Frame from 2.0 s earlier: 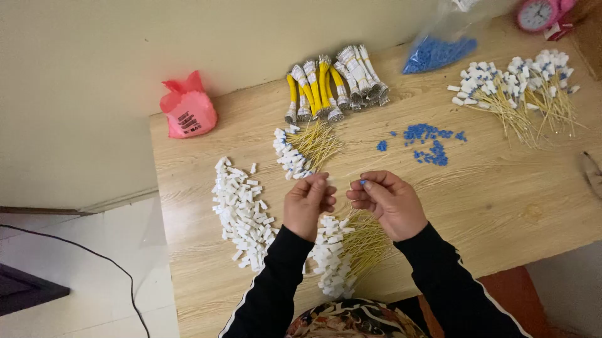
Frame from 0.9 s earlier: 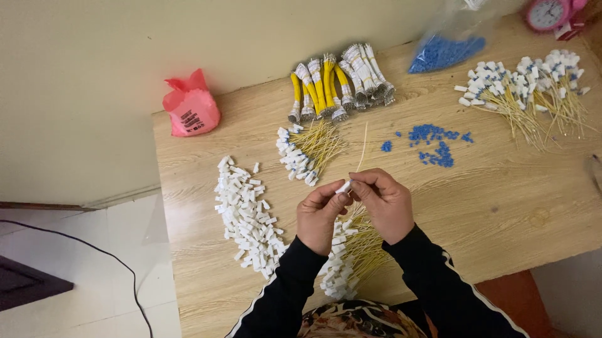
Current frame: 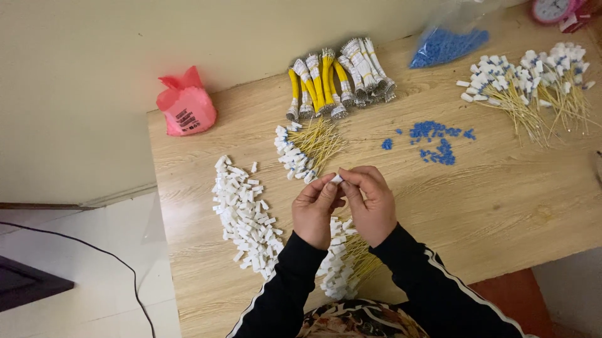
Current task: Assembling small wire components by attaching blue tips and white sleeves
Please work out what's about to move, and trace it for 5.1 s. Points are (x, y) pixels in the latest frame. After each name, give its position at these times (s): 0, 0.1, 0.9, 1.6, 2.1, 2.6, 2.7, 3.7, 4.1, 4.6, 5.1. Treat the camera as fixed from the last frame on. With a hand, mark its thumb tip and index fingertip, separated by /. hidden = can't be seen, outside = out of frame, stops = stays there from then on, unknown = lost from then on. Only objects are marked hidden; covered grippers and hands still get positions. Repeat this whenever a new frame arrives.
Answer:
yellow wire with white sleeve: (339, 178) (339, 179) (294, 131) hidden hidden hidden hidden hidden hidden hidden hidden
yellow wire with white sleeve: hidden hidden hidden hidden hidden (359, 215) (360, 214) (356, 182) (361, 178) (359, 179) (352, 177)
small blue tip: hidden hidden hidden hidden hidden (371, 194) (372, 195) (350, 193) (353, 194) hidden hidden
left hand: (332, 185)/(332, 177) (332, 185)/(333, 178) (286, 142)/(281, 135) (338, 227)/(336, 215) (352, 224)/(344, 222) (357, 220)/(353, 213) (357, 218)/(354, 210) (342, 204)/(341, 190) (342, 204)/(341, 190) (338, 203)/(337, 189) (334, 202)/(333, 188)
right hand: (346, 181)/(340, 171) (346, 182)/(340, 172) (401, 157)/(406, 151) (399, 156)/(405, 156) (381, 192)/(380, 183) (375, 196)/(366, 188) (377, 197)/(367, 188) (346, 194)/(352, 186) (350, 199)/(354, 190) (344, 207)/(349, 199) (361, 197)/(362, 191)

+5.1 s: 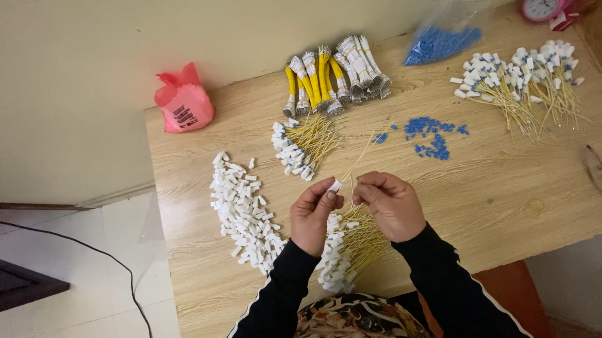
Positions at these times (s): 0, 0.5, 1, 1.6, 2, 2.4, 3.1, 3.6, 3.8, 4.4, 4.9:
yellow wire with white sleeve: (351, 169) (354, 179) (339, 182) (296, 139) hidden hidden hidden hidden hidden hidden hidden
yellow wire with white sleeve: hidden hidden hidden hidden hidden (349, 211) (360, 163) (356, 165) (358, 164) stops
left hand: (333, 194)/(332, 181) (344, 201)/(342, 187) (336, 191)/(335, 180) (285, 148)/(281, 135) (336, 218)/(332, 206) (343, 218)/(339, 209) (341, 191)/(340, 180) (342, 191)/(341, 181) (342, 191)/(341, 182) (342, 195)/(341, 184) (346, 195)/(343, 185)
right hand: (360, 188)/(361, 182) (346, 187)/(352, 184) (345, 180)/(339, 184) (374, 142)/(376, 136) (378, 144)/(383, 143) (379, 182)/(375, 176) (356, 184)/(353, 177) (357, 180)/(352, 174) (355, 184)/(355, 177) (358, 185)/(357, 179) (352, 189)/(353, 185)

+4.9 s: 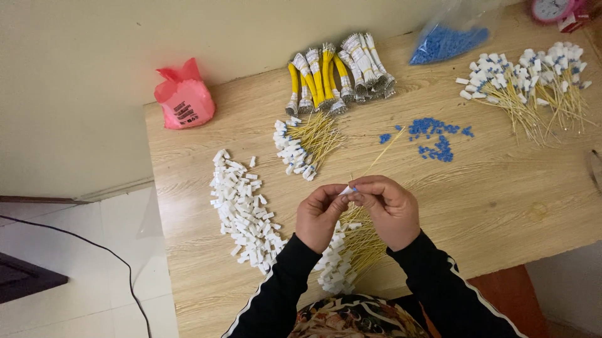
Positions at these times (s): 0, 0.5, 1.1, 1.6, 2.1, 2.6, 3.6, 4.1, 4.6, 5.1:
yellow wire with white sleeve: (368, 169) (364, 170) (357, 168) (358, 166) (302, 136) hidden hidden hidden hidden hidden
yellow wire with white sleeve: hidden hidden hidden hidden hidden hidden (341, 214) (354, 179) (354, 180) (359, 181)
left hand: (350, 197)/(347, 186) (350, 198)/(347, 186) (345, 190)/(345, 180) (343, 187)/(343, 179) (296, 140)/(289, 129) (335, 217)/(333, 200) (329, 217)/(330, 209) (338, 204)/(337, 195) (340, 204)/(338, 195) (346, 206)/(344, 197)
right hand: (357, 192)/(358, 188) (355, 185)/(358, 181) (357, 186)/(349, 176) (353, 186)/(348, 176) (384, 149)/(385, 139) (393, 156)/(394, 146) (388, 202)/(384, 193) (357, 204)/(354, 192) (354, 204)/(353, 196) (354, 201)/(355, 191)

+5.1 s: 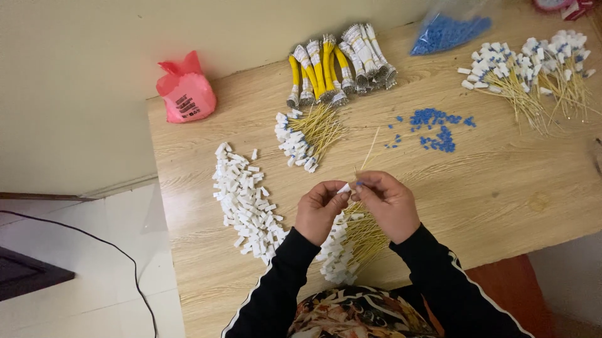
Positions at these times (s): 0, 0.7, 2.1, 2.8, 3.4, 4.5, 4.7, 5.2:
left hand: (348, 195)/(345, 186) (350, 191)/(347, 181) (344, 210)/(345, 201) (360, 219)/(357, 212) (369, 215)/(366, 212) (348, 188)/(356, 180) (349, 188)/(354, 177) (345, 182)/(350, 173)
right hand: (355, 190)/(356, 179) (353, 185)/(347, 174) (399, 159)/(398, 154) (395, 185)/(396, 183) (393, 186)/(392, 178) (364, 181)/(362, 174) (363, 182)/(361, 173) (359, 183)/(353, 171)

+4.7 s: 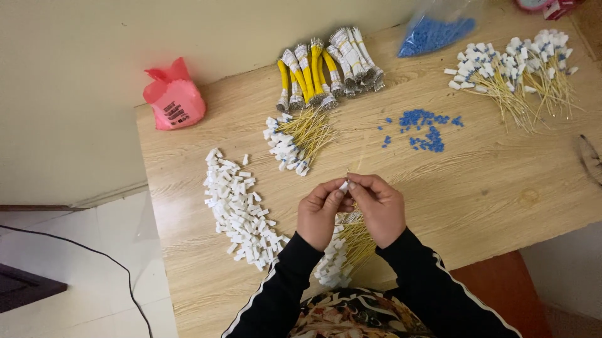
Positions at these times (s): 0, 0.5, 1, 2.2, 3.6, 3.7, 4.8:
yellow wire with white sleeve: hidden hidden hidden (329, 217) (344, 164) (344, 164) (317, 158)
left hand: (339, 193)/(344, 181) (336, 186)/(340, 177) (300, 158)/(298, 150) (321, 226)/(320, 218) (337, 185)/(335, 174) (332, 184)/(332, 174) (328, 198)/(328, 192)
right hand: (352, 186)/(350, 177) (348, 187)/(342, 175) (380, 153)/(383, 145) (390, 159)/(390, 159) (342, 174)/(338, 170) (342, 176)/(336, 170) (386, 142)/(392, 143)

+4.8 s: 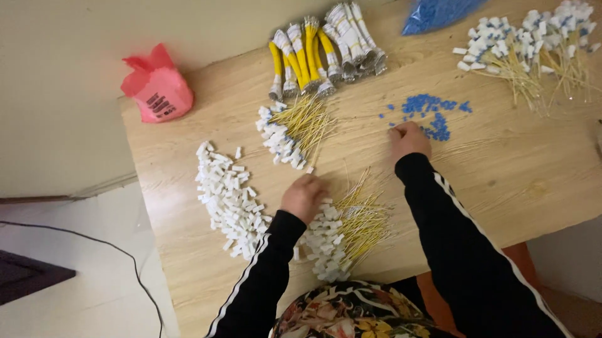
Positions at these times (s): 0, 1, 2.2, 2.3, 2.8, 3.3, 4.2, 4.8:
yellow wire with white sleeve: hidden (339, 200) (344, 155) (345, 155) (351, 155) (350, 158) (335, 160) (293, 126)
small blue tip: hidden hidden (349, 169) (349, 168) (351, 164) (343, 166) (329, 169) hidden
left hand: (327, 194)/(328, 188) (335, 220)/(332, 209) (322, 177)/(323, 170) (322, 177)/(323, 170) (324, 177)/(328, 170) (331, 180)/(335, 172) (322, 174)/(327, 169) (284, 128)/(282, 123)
right hand: (389, 132)/(396, 133) (402, 146)/(404, 144) (354, 170)/(346, 163) (353, 168)/(347, 163) (354, 165)/(349, 158) (347, 172)/(341, 165) (335, 176)/(329, 165) (330, 153)/(334, 146)

